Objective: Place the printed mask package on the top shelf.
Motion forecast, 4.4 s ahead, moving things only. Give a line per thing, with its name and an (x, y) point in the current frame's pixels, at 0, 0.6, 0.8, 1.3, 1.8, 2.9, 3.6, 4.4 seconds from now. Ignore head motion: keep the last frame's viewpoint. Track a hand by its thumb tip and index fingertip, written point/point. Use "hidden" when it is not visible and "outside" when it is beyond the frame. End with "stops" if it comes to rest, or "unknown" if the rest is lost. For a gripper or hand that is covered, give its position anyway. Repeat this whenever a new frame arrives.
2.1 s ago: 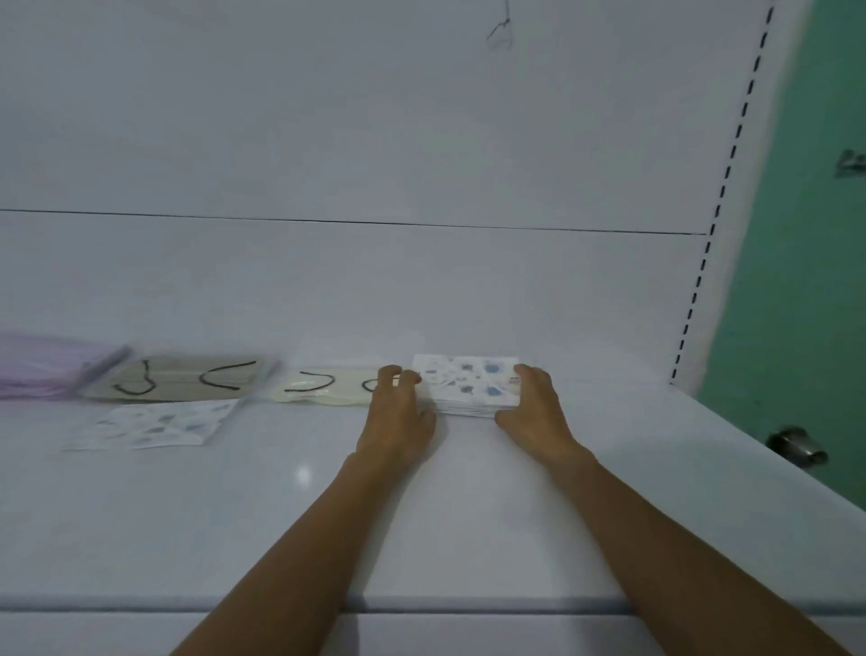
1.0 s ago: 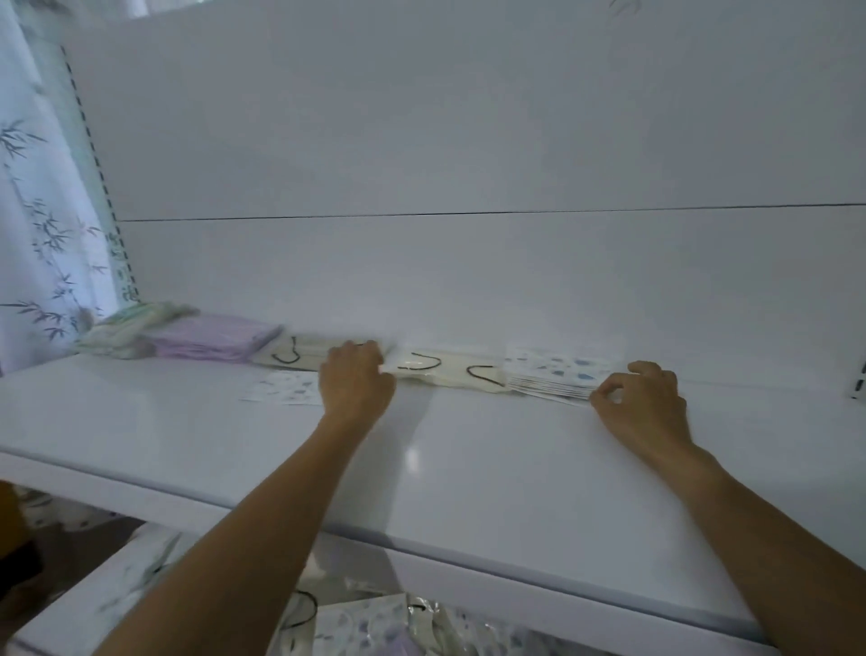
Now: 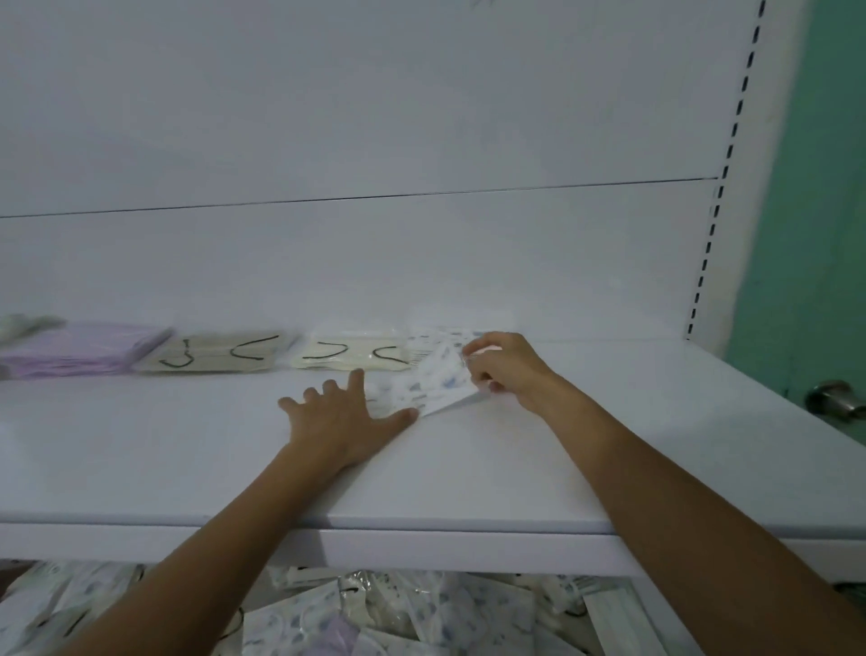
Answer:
single printed mask package: (426, 384) (465, 337) (465, 337) (467, 338) (467, 338) hidden hidden hidden
bunch of printed mask packages: (474, 615) (474, 615) (474, 615) (474, 615) (474, 615) (474, 615) (430, 654) outside
left hand: (411, 410)/(358, 375) (439, 357)/(422, 344) (431, 354)/(409, 335) (423, 339)/(412, 334) (358, 424)/(371, 411) outside outside outside/(372, 635)
right hand: (476, 373)/(464, 359) (515, 354)/(512, 332) (512, 359)/(511, 340) (504, 357)/(526, 334) (499, 365)/(508, 339) outside (457, 652)/(514, 596) outside/(485, 610)

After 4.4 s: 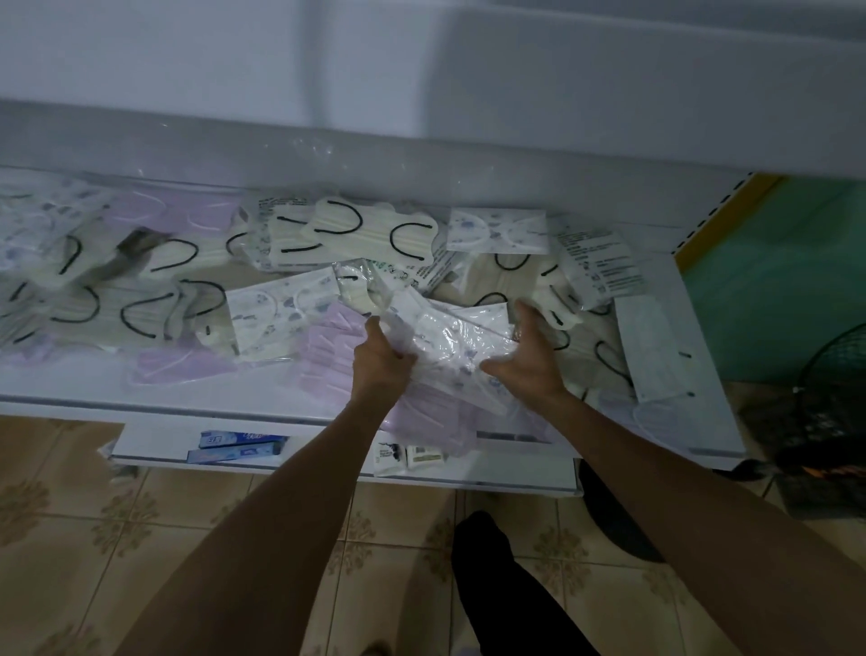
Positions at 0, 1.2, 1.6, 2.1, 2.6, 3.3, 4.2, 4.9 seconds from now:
bunch of printed mask packages: (449, 345) (418, 302) (373, 339) (331, 348) (243, 401) (244, 416) (242, 417) hidden
left hand: (413, 353)/(379, 318) (371, 276)/(353, 287) (333, 332)/(314, 328) (305, 349)/(286, 349) (198, 416)/(188, 413) (194, 434)/(177, 428) (187, 429)/(172, 429) unknown
right hand: (477, 360)/(508, 304) (436, 295)/(427, 276) (485, 285)/(475, 268) (364, 344)/(363, 345) (347, 353)/(313, 312) (317, 343)/(293, 318) (288, 408)/(258, 354) unknown

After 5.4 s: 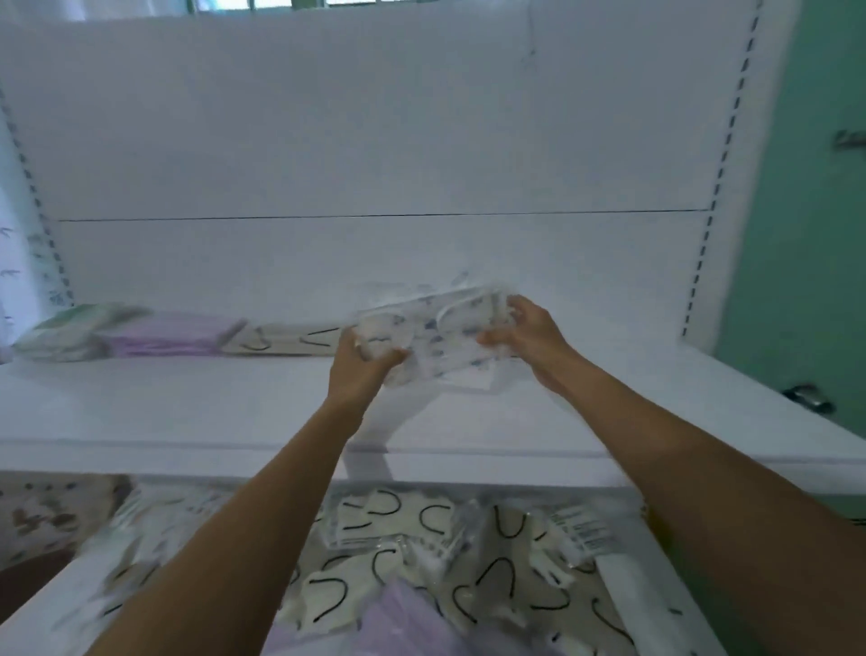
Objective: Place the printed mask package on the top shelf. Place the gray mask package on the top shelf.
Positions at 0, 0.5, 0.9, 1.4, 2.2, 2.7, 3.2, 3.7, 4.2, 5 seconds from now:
bunch of printed mask packages: (433, 333) (455, 370) (468, 347) (508, 317) (503, 329) (496, 335) stops
bunch of gray mask packages: (501, 561) (501, 561) (501, 561) (501, 561) (501, 561) (501, 561) (501, 561) (501, 561) (501, 561) (456, 575)
left hand: (413, 354)/(378, 347) (407, 379)/(391, 354) (409, 354)/(406, 332) (473, 352)/(465, 321) (478, 353)/(471, 320) (493, 368)/(485, 344) (504, 546)/(498, 536) outside outside (424, 610)/(411, 608)
right hand: (474, 343)/(487, 311) (506, 376)/(505, 354) (524, 342)/(530, 315) (551, 350)/(545, 313) (541, 339)/(547, 312) (562, 346)/(554, 317) (590, 522)/(574, 510) outside/(546, 651) (512, 619)/(528, 570) (495, 596)/(497, 563)

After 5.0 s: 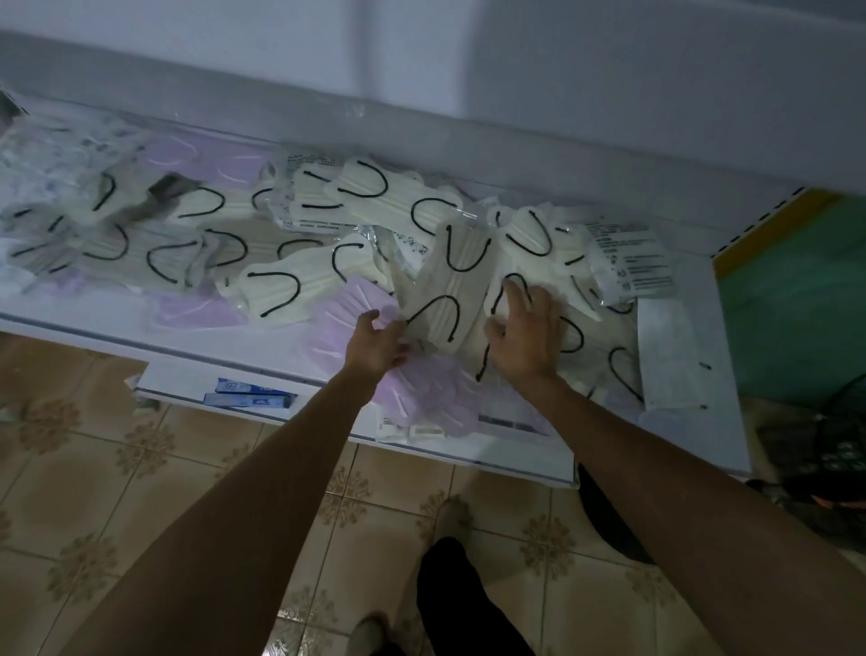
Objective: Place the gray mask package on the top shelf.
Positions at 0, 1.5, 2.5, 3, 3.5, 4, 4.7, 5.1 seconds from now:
bunch of gray mask packages: (451, 287) (470, 332) (351, 360) (351, 345) (104, 384) hidden outside outside
left hand: (401, 320)/(388, 312) (440, 340)/(426, 323) (327, 375)/(322, 374) (316, 366)/(299, 349) outside unknown
right hand: (494, 319)/(508, 284) (552, 369)/(567, 338) (456, 331)/(449, 321) (426, 360)/(412, 309) (275, 424)/(252, 364) unknown

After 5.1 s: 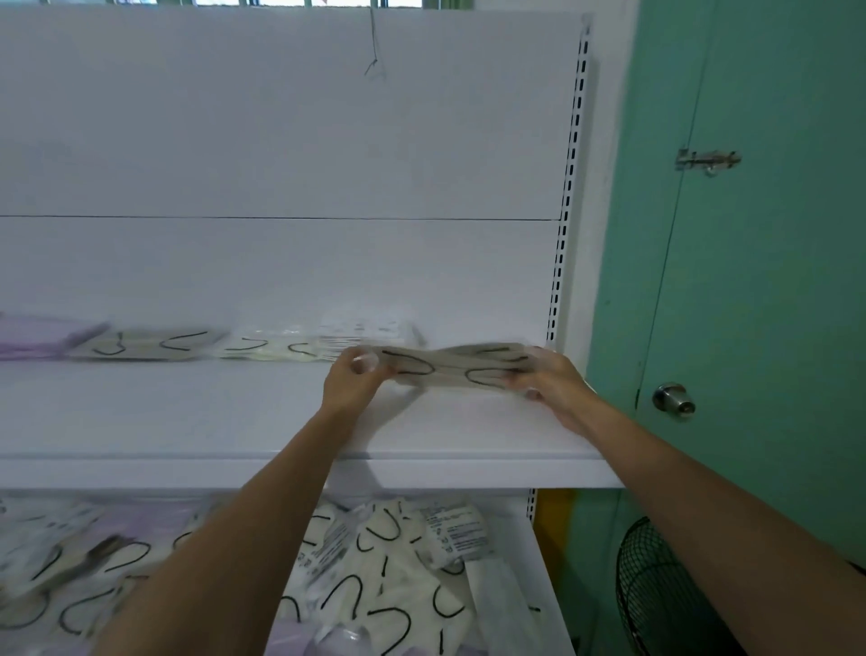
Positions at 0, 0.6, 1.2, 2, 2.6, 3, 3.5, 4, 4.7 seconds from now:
bunch of gray mask packages: (451, 365) (448, 351) (463, 368) (443, 362) outside outside outside (101, 304) (120, 335)
left hand: (396, 363)/(375, 352) (382, 360)/(370, 349) (404, 380)/(387, 339) (368, 378)/(363, 345) outside unknown
right hand: (501, 384)/(498, 359) (503, 356)/(520, 335) (510, 362)/(545, 306) (508, 354)/(512, 323) outside outside outside (162, 304)/(182, 296) (143, 355)/(192, 324)

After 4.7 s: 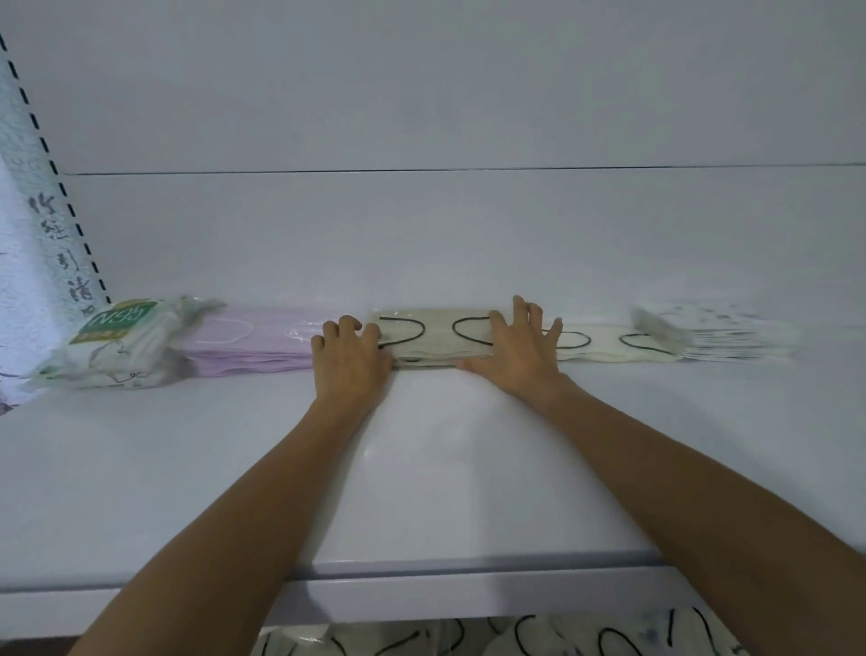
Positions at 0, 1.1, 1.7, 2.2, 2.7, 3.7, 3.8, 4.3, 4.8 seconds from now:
bunch of gray mask packages: (433, 334) (434, 351) (434, 351) hidden hidden hidden hidden hidden hidden
left hand: (376, 346)/(365, 337) (452, 428)/(442, 389) outside outside outside outside outside outside outside
right hand: (456, 359)/(493, 314) (539, 377)/(549, 339) outside outside outside outside outside outside outside

